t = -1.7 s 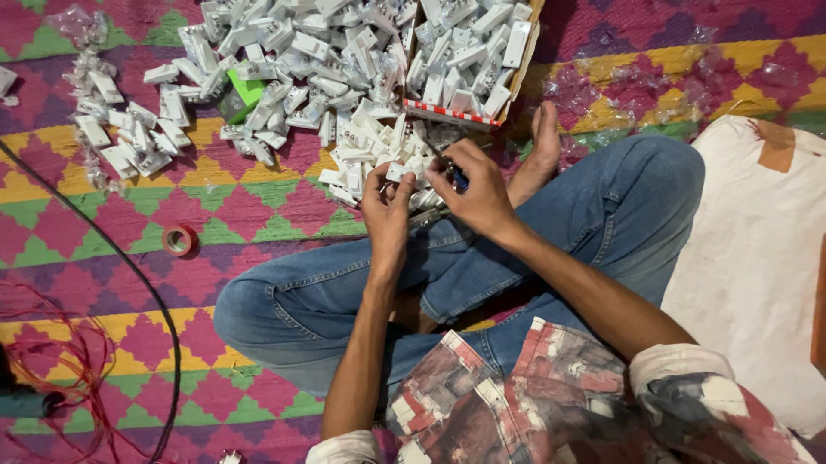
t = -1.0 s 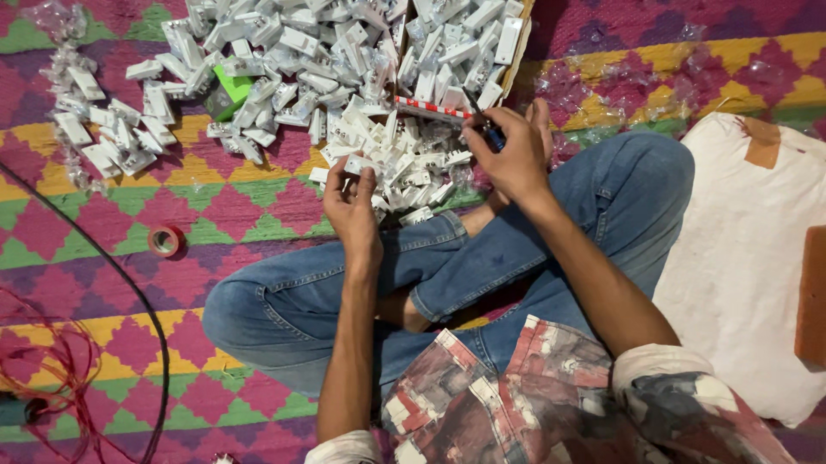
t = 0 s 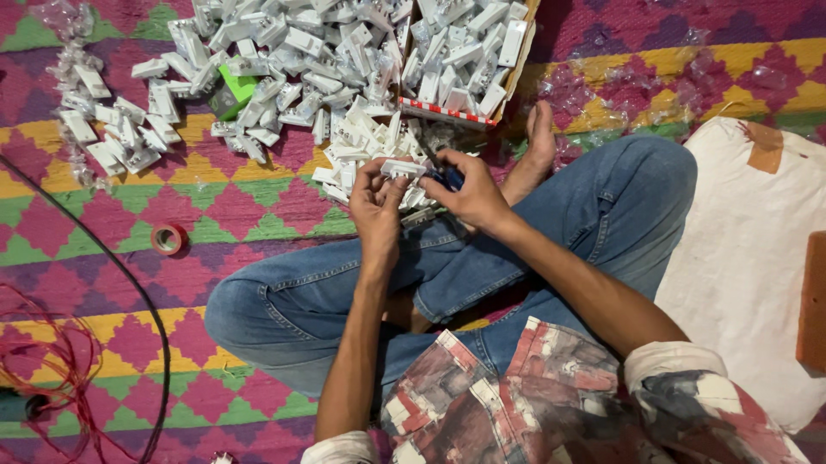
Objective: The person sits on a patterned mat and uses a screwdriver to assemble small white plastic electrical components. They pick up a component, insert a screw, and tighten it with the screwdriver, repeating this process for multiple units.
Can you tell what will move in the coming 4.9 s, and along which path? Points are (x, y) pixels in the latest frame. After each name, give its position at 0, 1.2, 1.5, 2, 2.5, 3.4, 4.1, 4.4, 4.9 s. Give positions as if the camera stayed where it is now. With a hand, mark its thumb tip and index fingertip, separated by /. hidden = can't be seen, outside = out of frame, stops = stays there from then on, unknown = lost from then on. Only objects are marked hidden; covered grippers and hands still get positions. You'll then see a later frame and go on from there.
blue-handled wire cutter: (448, 175) (444, 169) (436, 175) (427, 181) (450, 166) (448, 171) (450, 187) (458, 166) (452, 175)
white plastic switch: (403, 169) (405, 177) (413, 177) (407, 188) (409, 183) (409, 184) (386, 180) (377, 169) (369, 176)
left hand: (402, 177)/(387, 160) (411, 181)/(403, 172) (411, 181)/(407, 165) (405, 176)/(416, 189) (400, 174)/(416, 186) (388, 171)/(409, 173) (365, 163)/(388, 169) (364, 163)/(375, 158) (384, 168)/(370, 166)
right hand: (421, 183)/(428, 166) (427, 178)/(425, 165) (433, 186)/(430, 157) (441, 197)/(429, 166) (429, 178)/(435, 152) (433, 171)/(428, 171) (441, 166)/(434, 166) (435, 170)/(442, 153) (447, 186)/(449, 167)

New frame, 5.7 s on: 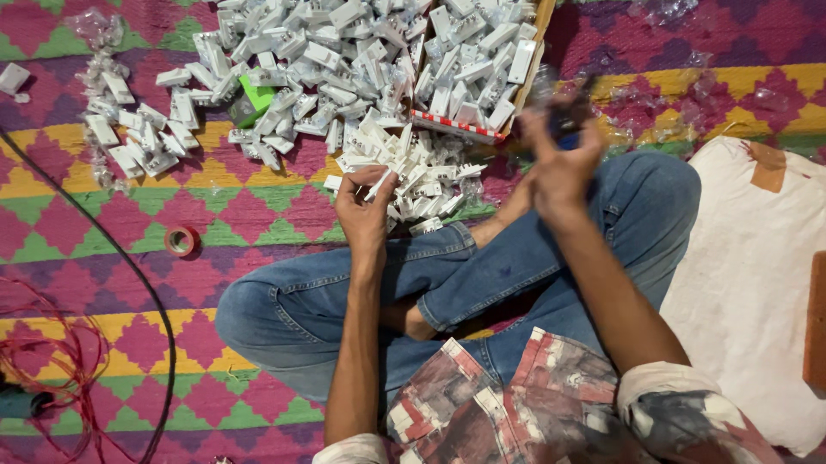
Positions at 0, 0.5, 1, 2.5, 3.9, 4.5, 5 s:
blue-handled wire cutter: (568, 119) (572, 117) (453, 184) (549, 124) (534, 126) (497, 145) (461, 166)
white plastic switch: (378, 184) (389, 182) (415, 184) (413, 190) hidden hidden hidden
white plastic switch: hidden hidden hidden hidden hidden (320, 56) (348, 137)
left hand: (392, 178)/(380, 178) (401, 179)/(389, 172) (418, 191)/(412, 174) (420, 193)/(412, 183) (351, 154)/(330, 145) (327, 74)/(322, 51) (337, 131)/(346, 126)
right hand: (526, 119)/(545, 107) (533, 112)/(544, 101) (427, 190)/(436, 176) (521, 116)/(529, 107) (519, 120)/(506, 108) (486, 166)/(486, 132) (461, 186)/(452, 142)

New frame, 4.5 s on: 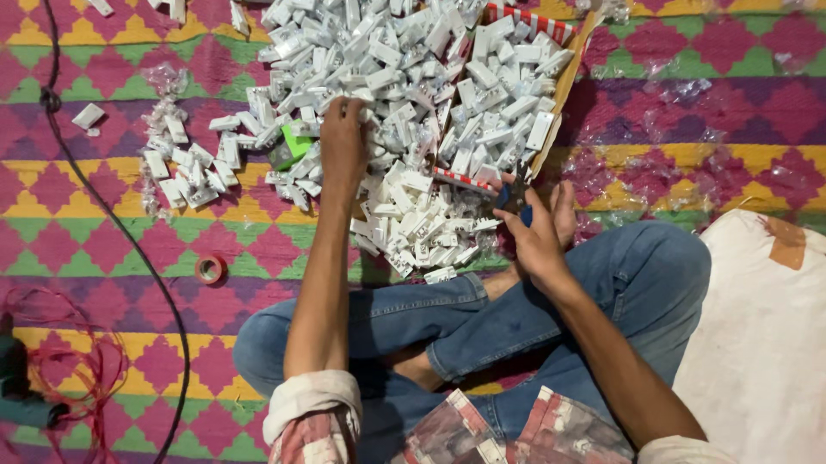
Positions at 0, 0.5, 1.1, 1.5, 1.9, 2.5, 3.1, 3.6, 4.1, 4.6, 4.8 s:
blue-handled wire cutter: (516, 196) (481, 213) (485, 209) (495, 196) (502, 210) (456, 253) (463, 250) (472, 241) (461, 233) (475, 210) (477, 211)
white plastic switch: (360, 111) (379, 181) (408, 220) (410, 221) (416, 223) (413, 220) (373, 214) (379, 215) (386, 214) (410, 220) (412, 220)
left hand: (365, 125)/(362, 107) (369, 176)/(377, 171) (406, 218)/(403, 201) (408, 221)/(406, 204) (418, 223)/(413, 208) (401, 218)/(405, 204) (363, 213)/(366, 206) (367, 214)/(369, 206) (380, 214)/(377, 206) (416, 222)/(404, 212) (418, 223)/(404, 212)
right hand: (505, 215)/(506, 183) (480, 232)/(473, 191) (486, 252)/(459, 198) (481, 241)/(459, 195) (473, 240)/(466, 214) (463, 272)/(445, 253) (466, 271)/(454, 255) (477, 259)/(454, 228) (472, 264)/(449, 224) (479, 262)/(457, 213) (476, 256)/(459, 213)

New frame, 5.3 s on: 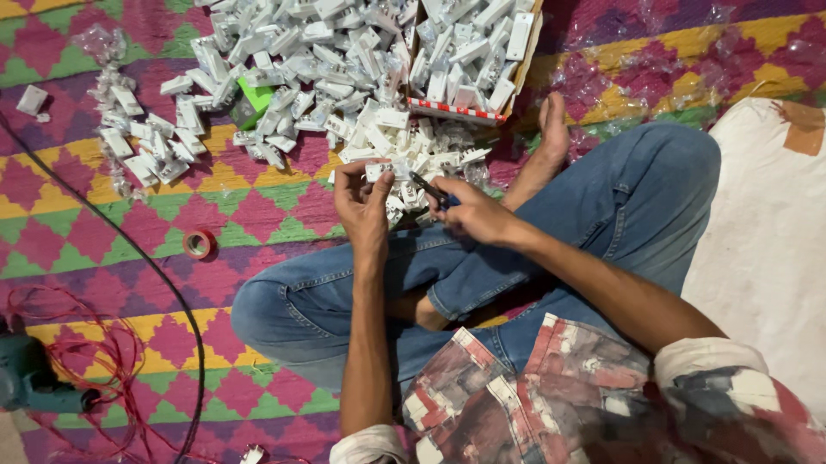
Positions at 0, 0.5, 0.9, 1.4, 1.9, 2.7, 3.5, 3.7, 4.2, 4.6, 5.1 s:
blue-handled wire cutter: (439, 195) (435, 206) (444, 188) (458, 177) (450, 181) (479, 142) (452, 189) (442, 197) (430, 205) (441, 191) (459, 166)
white plastic switch: (382, 171) (380, 172) (373, 170) (400, 178) (406, 179) (395, 183) (410, 189) (414, 197) (418, 188) (421, 182) (425, 174)
left hand: (388, 173)/(371, 164) (364, 174)/(358, 165) (358, 172)/(360, 161) (407, 180)/(393, 169) (399, 173)/(399, 164) (384, 176)/(386, 157) (397, 175)/(403, 157) (402, 174)/(416, 166) (411, 180)/(425, 174) (411, 172)/(421, 168) (410, 166)/(421, 172)
right hand: (445, 220)/(434, 204) (424, 226)/(432, 216) (423, 203)/(426, 191) (426, 188)/(432, 180) (429, 186)/(434, 177) (455, 149)/(464, 141) (426, 199)/(423, 174) (422, 205)/(418, 182) (433, 210)/(419, 186) (442, 202)/(424, 173) (438, 182)/(437, 155)

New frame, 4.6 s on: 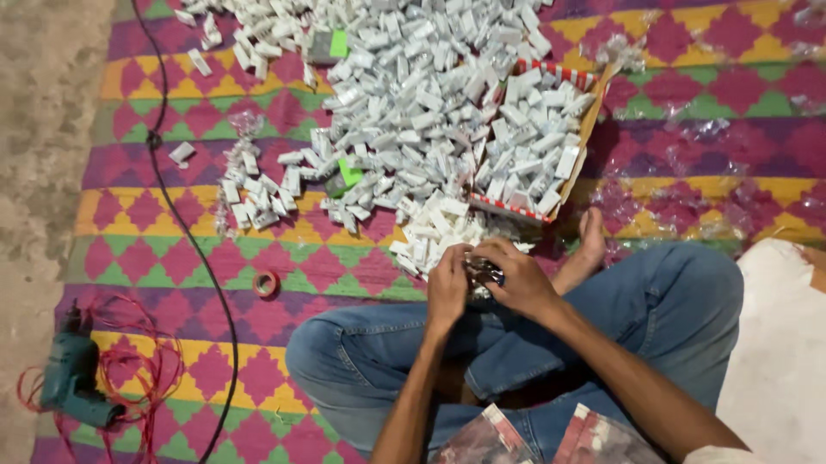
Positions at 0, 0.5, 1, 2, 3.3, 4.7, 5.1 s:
blue-handled wire cutter: (485, 269) (502, 253) (502, 256) (501, 253) (493, 270) (472, 273) (508, 255)
left hand: (461, 251)/(468, 250) (461, 246)/(468, 254) (461, 246)/(463, 248) (465, 249)/(463, 240) (470, 270)/(453, 256) (580, 247)/(552, 193) (387, 242)/(375, 235)
right hand: (484, 280)/(474, 252) (482, 263)/(485, 241) (481, 264)/(480, 247) (479, 253)/(486, 243) (480, 274)/(491, 267) (470, 289)/(467, 265) (488, 253)/(487, 243)

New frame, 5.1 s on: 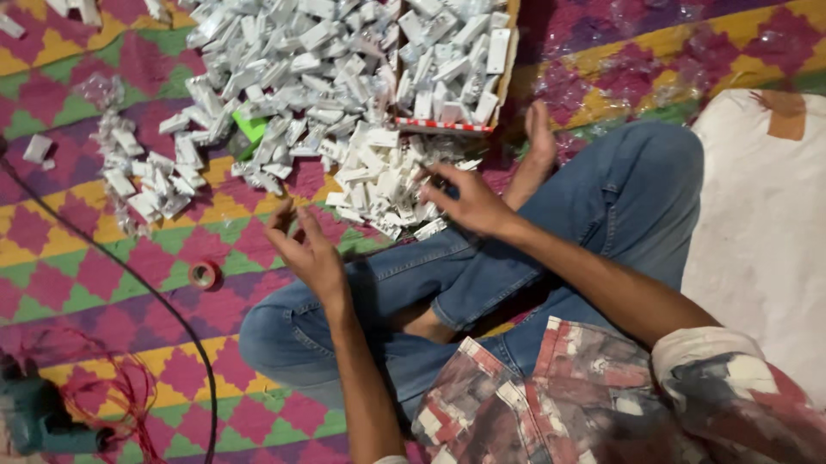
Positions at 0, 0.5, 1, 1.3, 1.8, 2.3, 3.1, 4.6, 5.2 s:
blue-handled wire cutter: (445, 188) (446, 180) (434, 181) (420, 192) (425, 214) (424, 215) (426, 215) (412, 203) (418, 210)
white plastic switch: hidden hidden hidden hidden (344, 198) (358, 201) (360, 201) (364, 202) (381, 209)
left hand: (304, 209)/(290, 204) (321, 208)/(314, 207) (276, 188)/(236, 180) (280, 187)/(249, 172) (346, 194)/(335, 179) (368, 201)/(342, 196) (368, 201)/(340, 199) (372, 203)/(346, 203) (374, 199)/(370, 195)
right hand: (423, 192)/(421, 180) (429, 193)/(423, 168) (426, 199)/(413, 178) (425, 210)/(413, 175) (447, 221)/(393, 179) (448, 214)/(401, 169) (411, 216)/(410, 207) (422, 216)/(416, 196) (402, 219)/(407, 199)

